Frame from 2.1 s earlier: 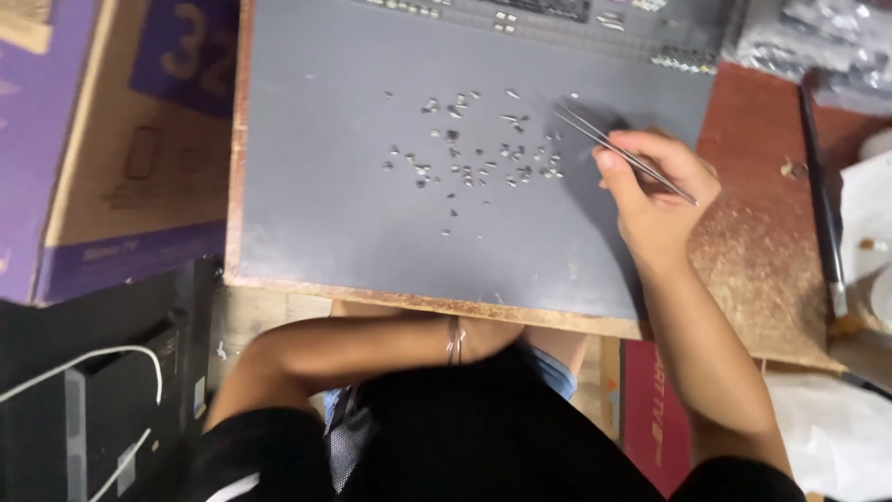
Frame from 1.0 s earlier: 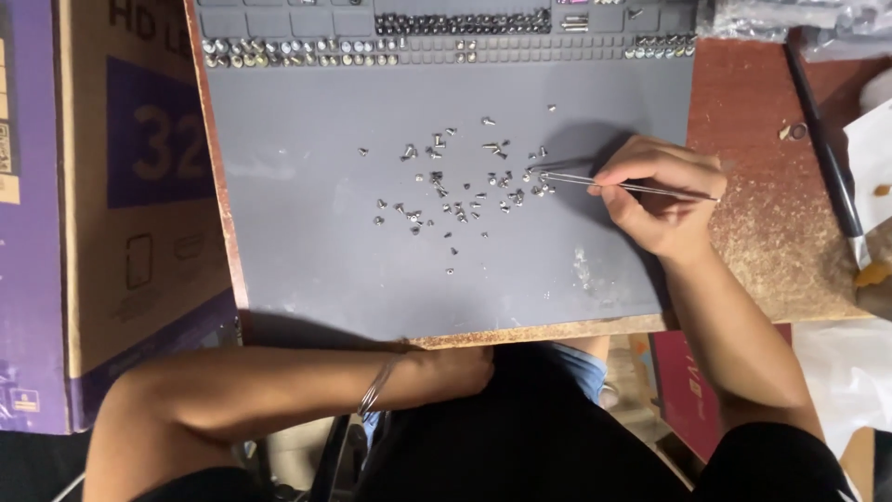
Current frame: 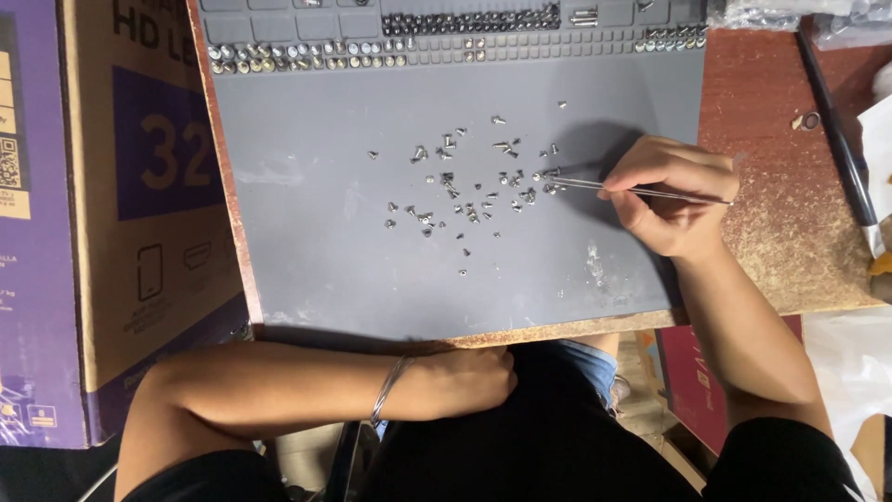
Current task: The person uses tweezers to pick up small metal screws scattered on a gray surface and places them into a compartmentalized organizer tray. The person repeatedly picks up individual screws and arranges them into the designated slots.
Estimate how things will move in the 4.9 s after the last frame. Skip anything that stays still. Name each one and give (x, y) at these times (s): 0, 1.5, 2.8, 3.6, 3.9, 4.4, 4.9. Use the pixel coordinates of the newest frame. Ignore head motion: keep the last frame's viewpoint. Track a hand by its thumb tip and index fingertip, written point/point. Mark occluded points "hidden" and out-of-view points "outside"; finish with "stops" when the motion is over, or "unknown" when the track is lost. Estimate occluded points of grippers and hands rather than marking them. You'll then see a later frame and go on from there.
metal tweezers: (641, 191) (654, 202) (659, 217) (676, 222) (680, 218) (686, 220) (693, 212)
small silver screw: hidden (555, 197) (555, 197) (575, 198) (581, 202) (581, 201) (589, 192)
right hand: (612, 183)/(606, 189) (627, 188)/(619, 201) (625, 221)/(632, 209) (639, 219)/(647, 217) (644, 212)/(654, 212) (649, 213)/(660, 217) (655, 206)/(668, 206)

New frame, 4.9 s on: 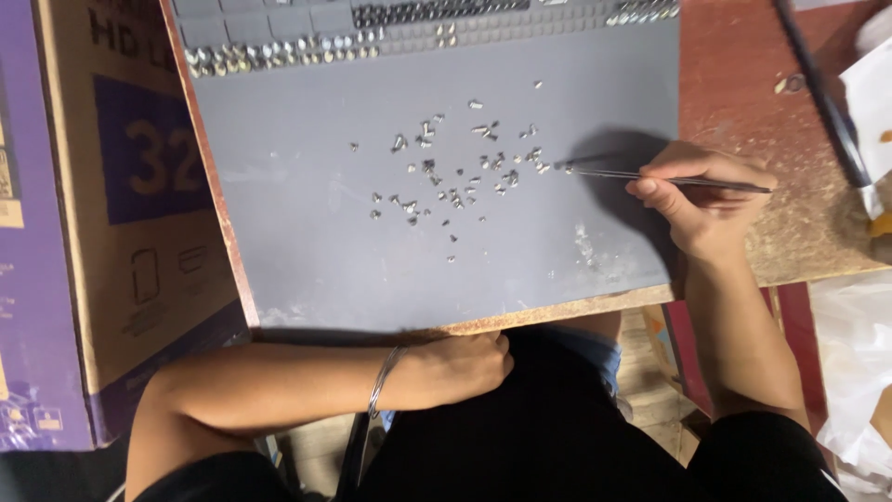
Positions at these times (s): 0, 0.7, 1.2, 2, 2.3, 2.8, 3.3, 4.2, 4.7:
metal tweezers: (672, 180) (728, 23) (707, 34) (706, 33) (706, 30) (699, 26) (696, 12) (658, 10) (657, 10)
small silver screw: (569, 169) outside (614, 5) (616, 5) (610, 1) outside outside outside outside
left hand: (475, 343)/(476, 354) (479, 356)/(478, 365) (478, 359)/(473, 367) (487, 364)/(474, 368) (490, 382)/(482, 366) (487, 382)/(478, 368) (484, 386)/(477, 376) (484, 378)/(473, 381) (484, 388)/(476, 373)
right hand: (634, 177)/(647, 176) (709, 6)/(703, 14) (676, 22)/(683, 26) (674, 22)/(682, 24) (675, 19)/(682, 26) (676, 14)/(681, 15) outside outside outside

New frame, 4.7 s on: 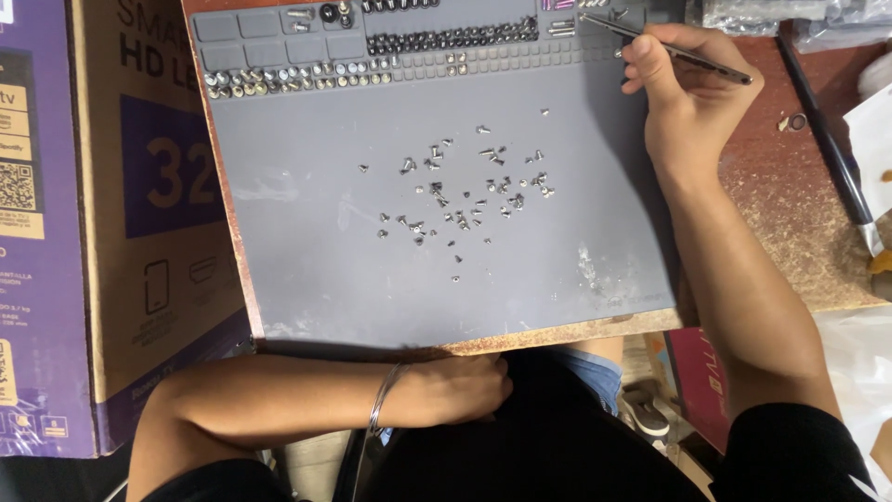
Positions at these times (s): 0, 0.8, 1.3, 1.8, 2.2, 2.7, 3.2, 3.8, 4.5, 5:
metal tweezers: (668, 49) (702, 94) (643, 158) (652, 156) (650, 163) (653, 160) (654, 150) (637, 158) (585, 179) (644, 114)
small silver screw: hidden hidden hidden hidden hidden hidden hidden hidden (493, 184) (546, 98)
left hand: (486, 407)/(479, 392) (485, 404)/(477, 393) (484, 387)/(473, 393) (483, 383)/(472, 391) (480, 382)/(474, 392) (487, 386)/(475, 394) (481, 374)/(474, 384) (489, 386)/(478, 393) stops
right hand: (639, 36)/(648, 31) (644, 79)/(655, 79) (605, 167)/(614, 158) (609, 165)/(622, 154) (607, 177)/(615, 167) (611, 176)/(620, 165) (619, 157)/(626, 148) (601, 177)/(608, 159) (556, 198)/(556, 181) (608, 122)/(613, 110)

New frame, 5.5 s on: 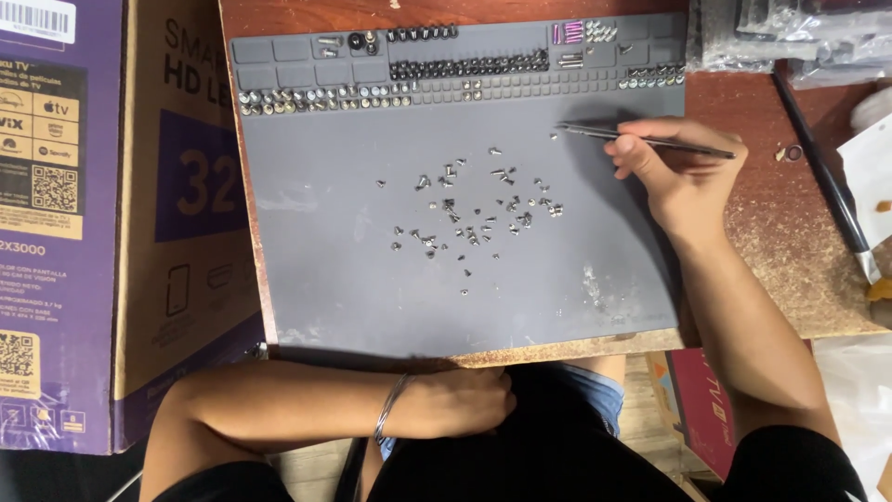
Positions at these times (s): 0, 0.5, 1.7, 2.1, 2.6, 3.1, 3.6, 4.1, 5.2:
metal tweezers: (648, 141) (645, 150) (663, 97) (659, 93) (666, 95) (598, 231) (506, 270) (516, 254) (664, 142)
small silver screw: (560, 125) (559, 135) (603, 45) (601, 46) (596, 51) hidden hidden hidden hidden
right hand: (621, 133)/(623, 128) (616, 144)/(618, 140) (647, 88)/(642, 84) (641, 85)/(639, 79) (651, 89)/(652, 81) (568, 237)/(570, 224) (492, 276)/(488, 267) (503, 262)/(500, 256) (650, 128)/(646, 140)

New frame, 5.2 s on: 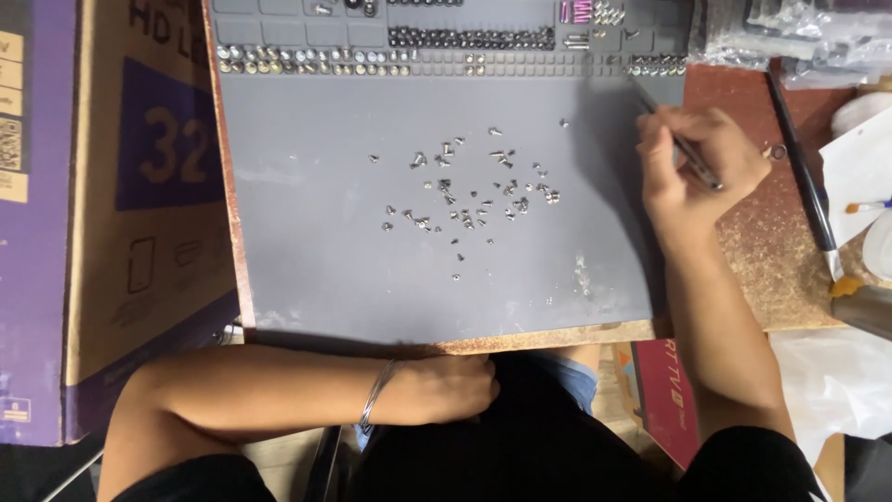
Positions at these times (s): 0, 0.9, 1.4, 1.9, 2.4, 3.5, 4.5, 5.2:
metal tweezers: (673, 131) (600, 70) (603, 75) (598, 73) (461, 75) (453, 70) (624, 15) (606, 155)
small dark screw: hidden (548, 7) (555, 19) (543, 9) (409, 17) (400, 21) hidden hidden
left hand: (473, 383)/(460, 394) (474, 380)/(465, 388) (469, 379)/(461, 391) (474, 379)/(463, 389) (482, 382)/(476, 392) (478, 381)/(471, 392) (477, 383)/(469, 393) (486, 401)/(476, 381)
right hand: (661, 115)/(654, 128) (584, 61)/(588, 70) (594, 64)/(594, 69) (583, 65)/(586, 72) (452, 64)/(454, 71) (441, 63)/(444, 65) (581, 10)/(599, 10) (579, 145)/(588, 144)

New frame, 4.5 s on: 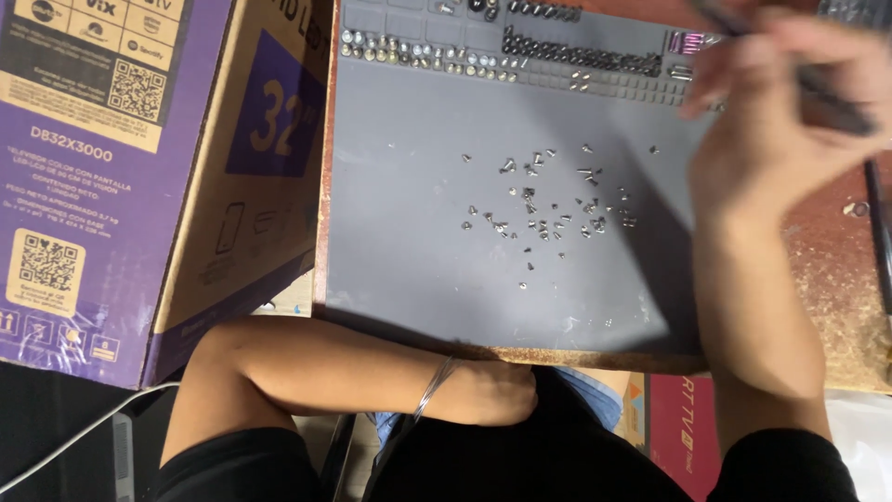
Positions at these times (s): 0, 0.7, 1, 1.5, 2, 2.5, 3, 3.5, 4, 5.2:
metal tweezers: (774, 56) (702, 188) (673, 227) (595, 253) (592, 256) (595, 264) (602, 257) (599, 265) (601, 265) (689, 203)
small silver screw: hidden hidden hidden hidden hidden hidden (512, 240) (512, 240) (513, 241) (590, 201)
left hand: (508, 393)/(498, 401) (515, 412)/(507, 391) (522, 411)/(515, 395) (522, 387)/(510, 392) (517, 388)/(507, 392) (517, 387)/(507, 392) (520, 390)/(509, 394) (517, 389)/(506, 394) (520, 390)/(509, 394) (526, 393)/(515, 397)
right hand: (731, 45)/(745, 47) (677, 174)/(685, 174) (637, 224)/(645, 215) (575, 253)/(575, 245) (574, 258)/(573, 251) (574, 266)/(573, 259) (584, 257)/(582, 253) (578, 261)/(579, 257) (580, 260)/(578, 259) (683, 202)/(678, 193)

